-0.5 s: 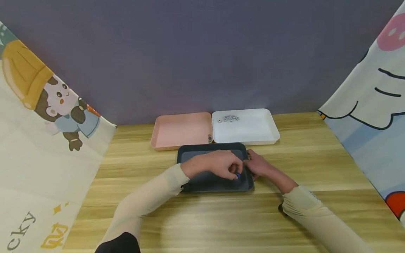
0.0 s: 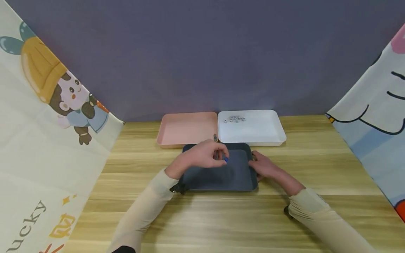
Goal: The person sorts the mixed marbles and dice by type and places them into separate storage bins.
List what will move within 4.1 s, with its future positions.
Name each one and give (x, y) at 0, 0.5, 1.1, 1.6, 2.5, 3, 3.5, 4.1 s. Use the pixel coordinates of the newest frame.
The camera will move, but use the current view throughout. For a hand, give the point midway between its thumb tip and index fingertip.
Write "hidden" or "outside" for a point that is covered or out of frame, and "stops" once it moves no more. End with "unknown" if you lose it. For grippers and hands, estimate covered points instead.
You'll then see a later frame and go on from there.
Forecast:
small blue die: (226, 160) (209, 146) (204, 145) (198, 140) (201, 95) (204, 101) (213, 115) (216, 128)
left hand: (229, 162) (213, 148) (207, 148) (200, 142) (203, 95) (205, 102) (213, 117) (215, 128)

